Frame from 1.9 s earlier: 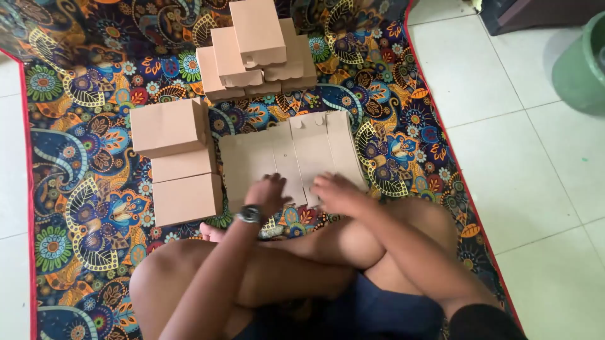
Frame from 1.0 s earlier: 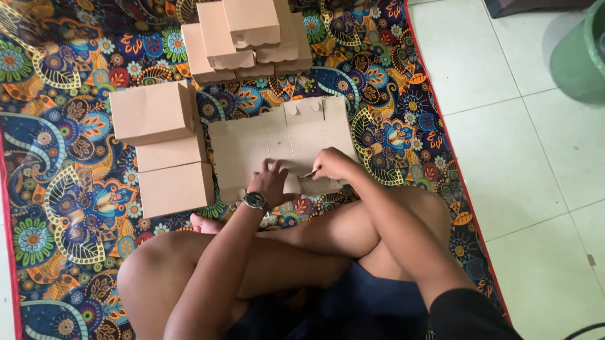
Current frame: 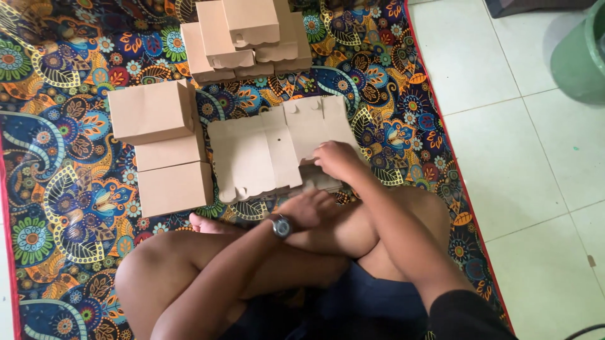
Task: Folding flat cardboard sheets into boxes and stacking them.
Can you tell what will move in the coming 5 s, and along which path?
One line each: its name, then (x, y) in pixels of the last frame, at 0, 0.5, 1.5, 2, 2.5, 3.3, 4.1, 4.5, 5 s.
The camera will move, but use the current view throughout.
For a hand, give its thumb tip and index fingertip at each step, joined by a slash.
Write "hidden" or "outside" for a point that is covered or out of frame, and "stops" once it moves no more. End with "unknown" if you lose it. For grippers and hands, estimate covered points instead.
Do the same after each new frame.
brown die-cut cardboard box blank: (281, 147) (290, 145) (305, 146) (292, 135) (285, 136) (270, 132) stops
left hand: (325, 212)/(325, 209) (310, 201)/(321, 177) (291, 181)/(280, 162) (267, 142)/(277, 155) (249, 165)/(243, 162) (284, 185)/(278, 162) (291, 191)/(285, 163) (287, 184)/(287, 165) (262, 167)/(272, 152)
right hand: (319, 163)/(319, 163) (327, 163)/(325, 169) (356, 141)/(352, 144) (286, 168)/(289, 167) (327, 166)/(338, 149) (302, 176)/(294, 156) (307, 165)/(301, 159) (308, 182)/(311, 187) (271, 196)/(278, 177)

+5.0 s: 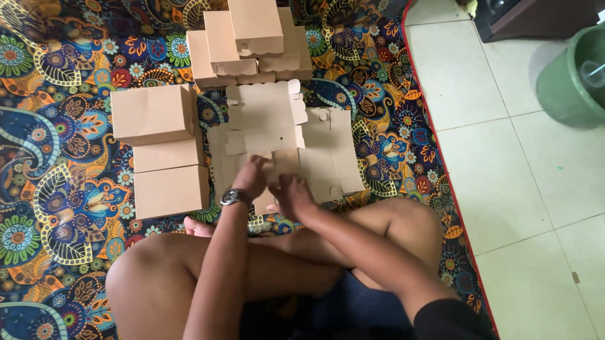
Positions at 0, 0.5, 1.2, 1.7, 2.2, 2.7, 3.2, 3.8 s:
brown die-cut cardboard box blank: (270, 144) (269, 142) (267, 143) (269, 146) (280, 159) (283, 158) (284, 159) (285, 168)
left hand: (257, 177)/(268, 162) (254, 188)/(251, 176) (269, 211)/(261, 204) (256, 177)/(251, 168) (252, 177)/(233, 172) (262, 176)/(264, 164) (273, 176)/(267, 164) (258, 183)/(258, 184)
right hand: (266, 206)/(273, 187) (267, 203)/(274, 185) (270, 201)/(274, 185) (293, 173)/(299, 161) (315, 179)/(319, 177) (313, 174)/(302, 159) (305, 172)/(303, 166) (314, 179)/(310, 180)

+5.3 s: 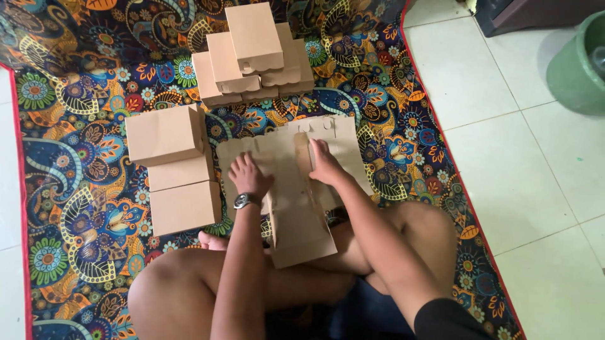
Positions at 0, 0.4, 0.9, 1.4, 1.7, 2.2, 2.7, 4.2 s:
brown die-cut cardboard box blank: (289, 195) (291, 194) (296, 193) (295, 163) (293, 164) (290, 164) (293, 159) (286, 158)
left hand: (270, 179)/(249, 153) (279, 177)/(262, 149) (287, 177)/(263, 145) (269, 143)/(258, 121) (299, 225)/(291, 223) (286, 216)/(284, 212) (281, 215)/(282, 210) (286, 202)/(275, 175)
right hand: (314, 174)/(311, 139) (313, 176)/(306, 142) (308, 172)/(308, 143) (327, 133)/(333, 114) (317, 212)/(311, 206) (317, 214)/(312, 211) (329, 199)/(328, 199) (307, 198)/(303, 165)

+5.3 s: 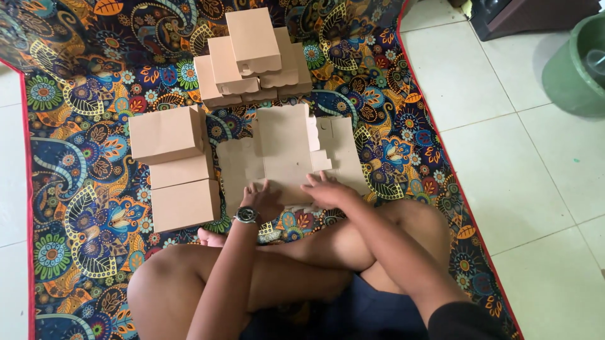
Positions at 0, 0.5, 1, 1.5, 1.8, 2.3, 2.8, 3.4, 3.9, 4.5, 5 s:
brown die-cut cardboard box blank: (286, 162) (284, 171) (286, 169) (285, 173) (288, 180) (292, 187) (290, 186) (292, 181) (292, 185) stops
left hand: (282, 207)/(281, 191) (270, 185)/(272, 179) (289, 206)/(281, 172) (284, 204)/(280, 168) (292, 198)/(279, 196) (265, 179)/(250, 169) (260, 181)/(255, 177) (259, 159)/(257, 148) (256, 162)/(262, 158) (265, 169)/(267, 157) (277, 167)/(277, 168)
right hand: (316, 208)/(307, 187) (317, 177)/(310, 171) (306, 195)/(299, 162) (306, 191)/(302, 167) (314, 222)/(316, 202) (319, 166)/(318, 157) (316, 163)/(322, 149) (316, 142)/(313, 127) (321, 143)/(313, 145) (308, 158)/(309, 153) (322, 158)/(316, 155)

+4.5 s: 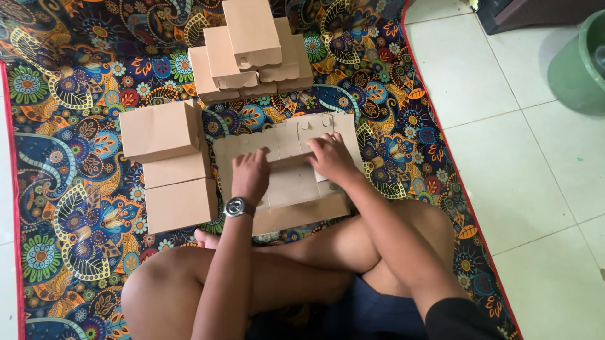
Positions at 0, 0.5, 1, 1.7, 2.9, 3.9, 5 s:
brown die-cut cardboard box blank: (291, 183) (295, 180) (293, 185) (302, 175) (290, 171) (297, 160) (296, 144)
left hand: (264, 164)/(266, 152) (276, 162)/(277, 163) (279, 195)/(288, 171) (278, 170)/(286, 154) (296, 191)/(292, 178) (259, 163)/(253, 153) (280, 185)/(271, 176)
right hand: (308, 153)/(309, 148) (322, 153)/(316, 150) (292, 178)/(286, 163) (341, 129)/(336, 131) (271, 169)/(278, 154) (311, 170)/(311, 167) (284, 188)/(285, 185)

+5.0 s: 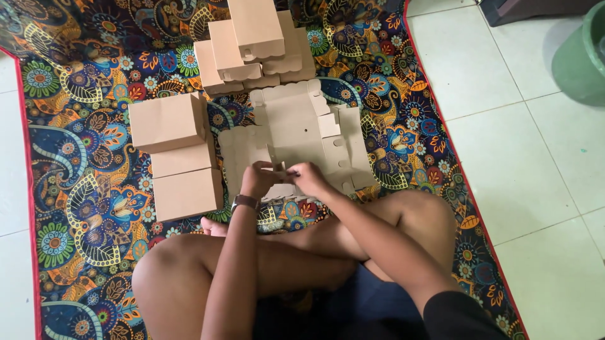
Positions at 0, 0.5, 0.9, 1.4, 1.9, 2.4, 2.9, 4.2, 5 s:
brown die-cut cardboard box blank: (297, 135) (298, 135) (298, 135) (297, 134) (298, 135) (287, 136) (279, 137) (281, 139) (299, 130)
left hand: (281, 176)/(272, 167) (274, 178)/(271, 167) (280, 178)/(272, 169) (284, 176)/(276, 167) (278, 174)/(274, 163) (269, 163)/(259, 154) (295, 167)/(291, 162) (291, 176)/(303, 165) (312, 175)/(293, 138)
right hand: (285, 178)/(285, 176) (287, 174)/(287, 174) (287, 175)/(285, 172) (285, 177)/(283, 169) (298, 174)/(288, 162) (323, 164)/(332, 151) (302, 167)/(318, 147) (298, 169)/(307, 156) (307, 136)/(310, 139)

